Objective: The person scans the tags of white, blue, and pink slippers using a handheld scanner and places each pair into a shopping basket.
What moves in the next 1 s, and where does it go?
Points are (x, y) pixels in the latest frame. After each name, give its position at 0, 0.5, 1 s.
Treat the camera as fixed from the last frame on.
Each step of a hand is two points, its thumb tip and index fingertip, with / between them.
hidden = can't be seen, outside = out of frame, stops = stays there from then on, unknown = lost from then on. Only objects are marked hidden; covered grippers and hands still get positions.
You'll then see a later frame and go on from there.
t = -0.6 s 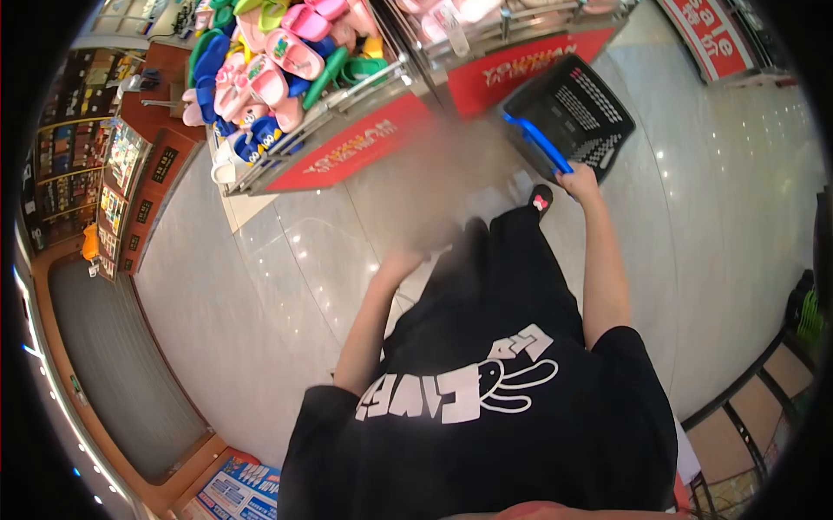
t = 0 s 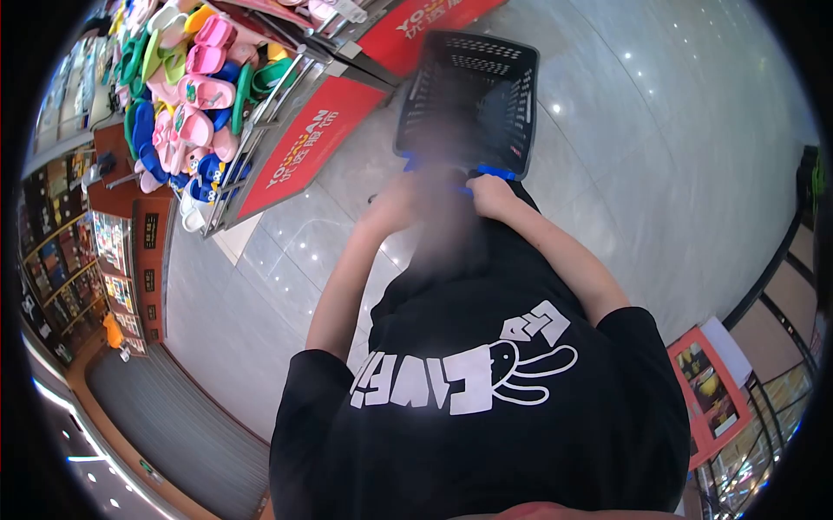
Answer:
handheld scanner: (375, 199) (373, 191) (373, 159)
left hand: (419, 212)/(434, 197) (405, 211)/(416, 204) (409, 177)/(411, 173)
right hand: (476, 201)/(475, 194) (460, 205)/(460, 198) (453, 181)/(453, 171)

